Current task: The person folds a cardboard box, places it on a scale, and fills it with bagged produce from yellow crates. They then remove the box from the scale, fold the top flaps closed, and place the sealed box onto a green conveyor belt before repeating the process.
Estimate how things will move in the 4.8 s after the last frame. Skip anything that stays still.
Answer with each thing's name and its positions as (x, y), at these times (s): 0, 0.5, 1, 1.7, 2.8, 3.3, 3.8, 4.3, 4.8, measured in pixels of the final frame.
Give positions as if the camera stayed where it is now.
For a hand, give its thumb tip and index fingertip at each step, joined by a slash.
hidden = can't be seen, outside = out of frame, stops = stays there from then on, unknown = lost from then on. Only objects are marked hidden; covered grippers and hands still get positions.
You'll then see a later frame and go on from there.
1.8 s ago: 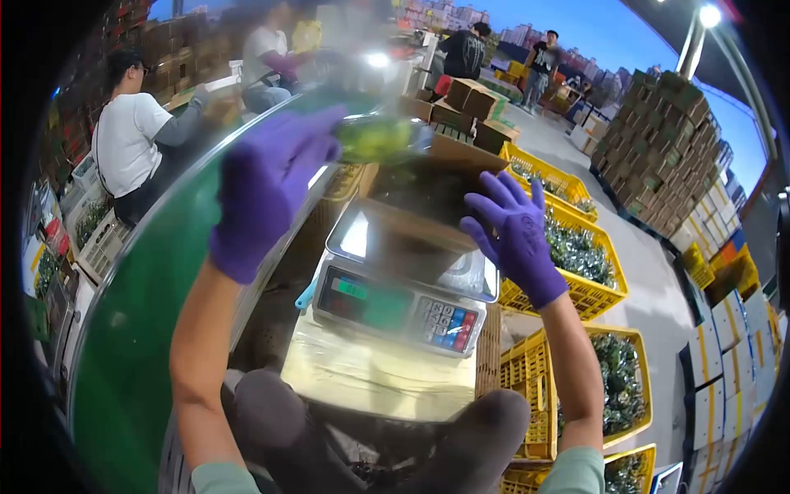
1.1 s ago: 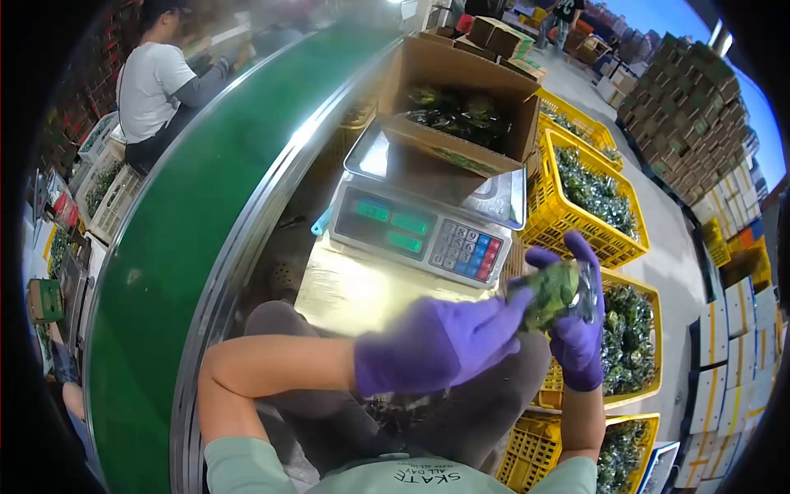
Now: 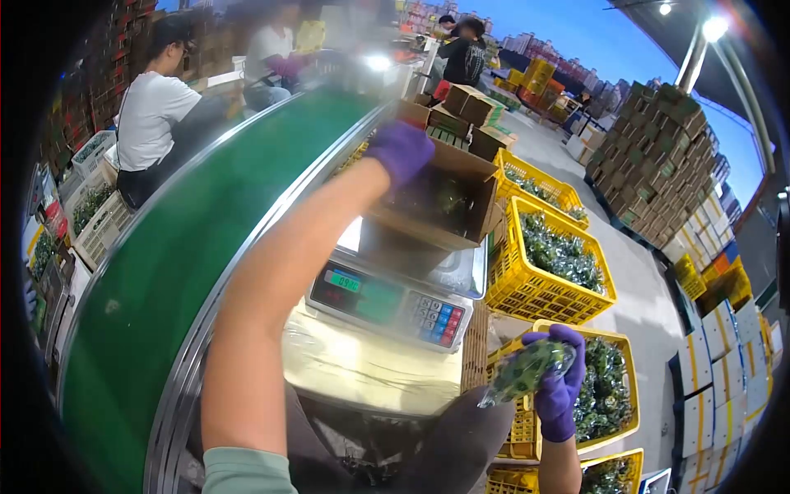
brown and green cardboard box: (432, 191) (420, 190) (405, 239) stops
bagged green fruit: (531, 369) (342, 114) hidden hidden hidden hidden hidden hidden hidden
bagged green fruit: hidden hidden hidden hidden hidden (417, 293) (624, 455) hidden hidden
left hand: (405, 156)/(404, 154) (300, 111)/(304, 106) (384, 388)/(398, 379) (446, 445)/(459, 432) (426, 300)/(428, 278) (405, 287)/(402, 276) (584, 458)/(593, 435) (541, 461)/(551, 451) (540, 459)/(548, 450)
right hand: (548, 370)/(554, 328) (430, 213)/(432, 179) (568, 381)/(597, 359) (461, 474)/(454, 422) (595, 458)/(614, 457) (578, 451)/(597, 442) (612, 465)/(628, 448) (563, 487)/(574, 486) (573, 474)/(569, 480)

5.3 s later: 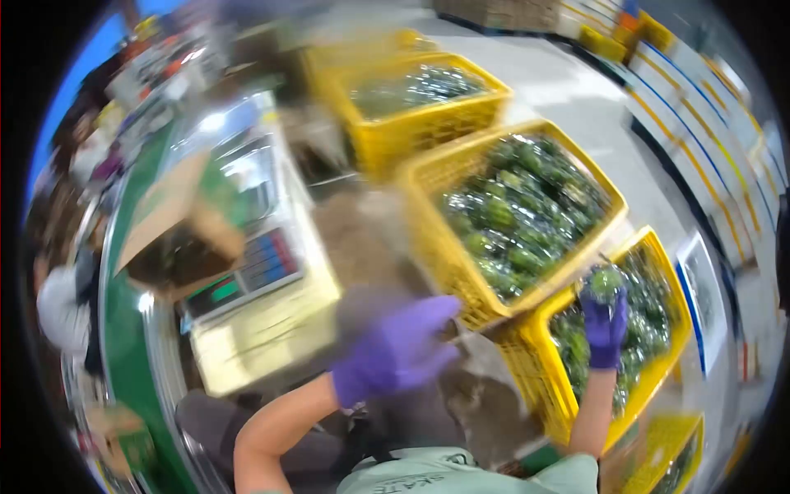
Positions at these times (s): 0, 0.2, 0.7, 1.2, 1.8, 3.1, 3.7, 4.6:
bagged green fruit: (604, 285) (375, 296) hidden hidden hidden hidden hidden hidden
left hand: (448, 358)/(451, 308) (336, 388)/(305, 316) (190, 264)/(184, 246) (229, 277)/(218, 256) (300, 397)/(301, 388) (337, 394)/(339, 386) (333, 397)/(335, 387) (330, 396)/(332, 385)
right hand: (616, 295)/(609, 273) (365, 318)/(377, 241) (236, 311)/(244, 251) (311, 305)/(317, 259) (276, 321)/(272, 290) (617, 365)/(625, 367) (589, 326)/(597, 321) (603, 308)/(600, 312)

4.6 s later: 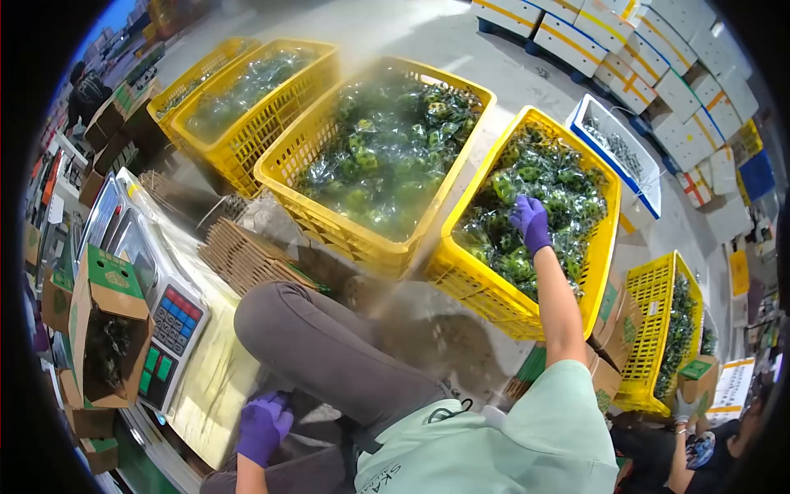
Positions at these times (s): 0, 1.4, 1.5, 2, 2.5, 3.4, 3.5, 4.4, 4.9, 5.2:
bagged green fruit: hidden hidden hidden (487, 223) (509, 187) hidden hidden hidden hidden hidden
left hand: (291, 411)/(288, 400) (295, 406)/(292, 397) (295, 406)/(292, 397) (291, 407)/(289, 397) (289, 406)/(287, 396) (269, 418)/(269, 416) (274, 423)/(272, 413) (280, 420)/(278, 416) (286, 414)/(283, 411) (271, 427)/(270, 425)
right hand: (511, 199)/(512, 204) (472, 237)/(496, 224) (470, 251)/(492, 232) (500, 232)/(505, 236) (532, 204)/(520, 203) (95, 331)/(92, 331) (99, 328)/(95, 334) (145, 357)/(143, 351) (131, 414)/(100, 391) (130, 398)/(103, 384)

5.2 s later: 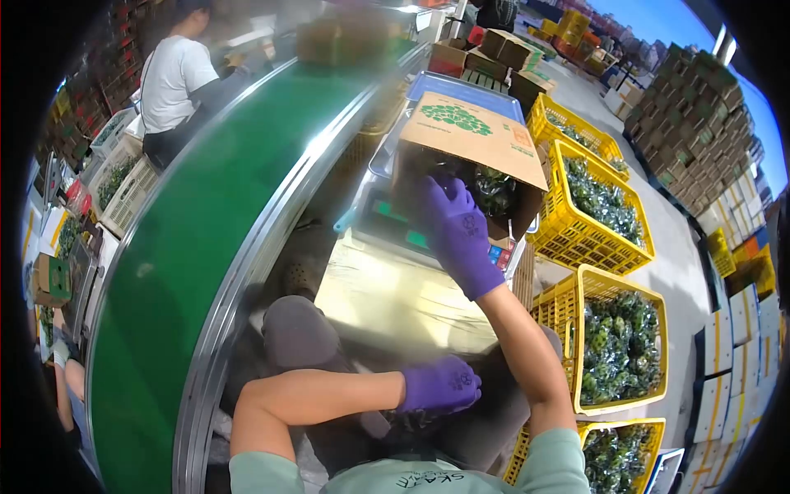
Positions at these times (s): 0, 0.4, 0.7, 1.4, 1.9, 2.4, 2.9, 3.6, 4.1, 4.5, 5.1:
brown and green cardboard box: (469, 163) (469, 163) (468, 166) (471, 252) (421, 317) (372, 293) (364, 285) (410, 299) (458, 305) stops
bagged green fruit: hidden hidden hidden hidden hidden hidden hidden (529, 303) (481, 311) (479, 327) hidden
left hand: (464, 398)/(459, 394) (387, 73)/(389, 60) (428, 84)/(440, 96) (385, 179)/(401, 193) (370, 267)/(379, 243) (301, 247)/(310, 240) (291, 245)/(301, 238) (360, 250)/(366, 245) (446, 250)/(454, 214) (434, 313)/(439, 306) (424, 323)/(431, 312)
right hand: (418, 218)/(430, 179) (490, 230)/(551, 180) (472, 241)/(527, 179) (530, 323)/(611, 182) (494, 355)/(513, 251) (461, 327)/(430, 298) (427, 318)/(418, 288) (525, 318)/(550, 315) (501, 306)/(518, 294) (492, 301)/(496, 296) (473, 344)/(478, 322)

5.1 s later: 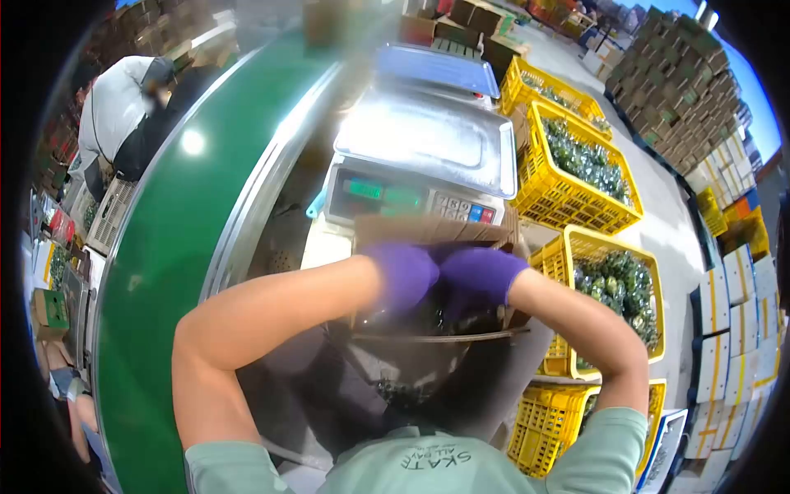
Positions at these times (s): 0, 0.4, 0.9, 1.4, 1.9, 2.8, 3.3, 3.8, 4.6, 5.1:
brown and green cardboard box: (434, 282) (437, 280) (430, 294) (432, 296) (416, 327) (159, 199) stops
brown and green cardboard box: hidden hidden hidden hidden hidden hidden (507, 245) (616, 176) (532, 293) (480, 337)
left hand: (402, 300)/(409, 289) (415, 254)/(423, 198) (449, 269)/(453, 223) (424, 330)/(438, 254) (414, 314)/(419, 227) (325, 209)/(268, 106) (493, 343)/(506, 313) (488, 236)/(468, 140) (462, 370)/(453, 321) (370, 311)/(394, 219)
right hand: (455, 319)/(459, 295) (501, 290)/(511, 280) (470, 355)/(461, 329) (462, 303)/(473, 253) (457, 366)/(444, 345) (279, 153)/(290, 117) (510, 260)/(511, 267) (649, 252)/(639, 231) (580, 267)/(611, 235) (583, 350)/(613, 253)

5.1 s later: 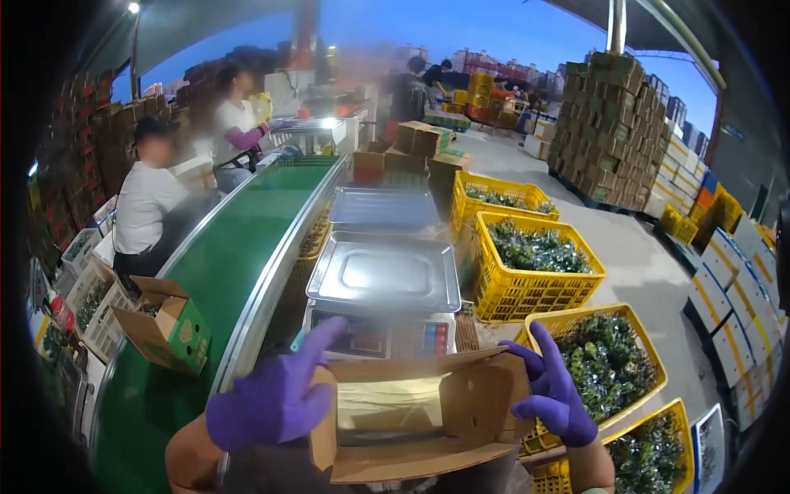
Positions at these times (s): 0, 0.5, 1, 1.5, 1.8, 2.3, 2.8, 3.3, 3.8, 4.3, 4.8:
brown and green cardboard box: (420, 414) (390, 398) (392, 385) (404, 394) (400, 391) (459, 306) (568, 320) (565, 328) (561, 324) (555, 327) (564, 332)
left hand: (336, 402)/(345, 345) (395, 382)/(419, 346) (409, 408)/(413, 319) (408, 435)/(408, 351) (395, 440)/(397, 356) (470, 338)/(411, 270) (555, 319)/(534, 305) (550, 327)/(525, 319) (543, 322)/(521, 314) (531, 323)/(521, 318) (524, 338)/(542, 336)
right hand: (514, 408)/(526, 330) (411, 416)/(413, 392) (425, 418)/(411, 394) (411, 406)/(407, 343) (411, 407)/(409, 340) (568, 360)/(590, 348) (566, 352)/(586, 337) (574, 358)/(589, 344) (583, 364)/(593, 350) (621, 354)/(626, 339) (611, 308)/(610, 299)

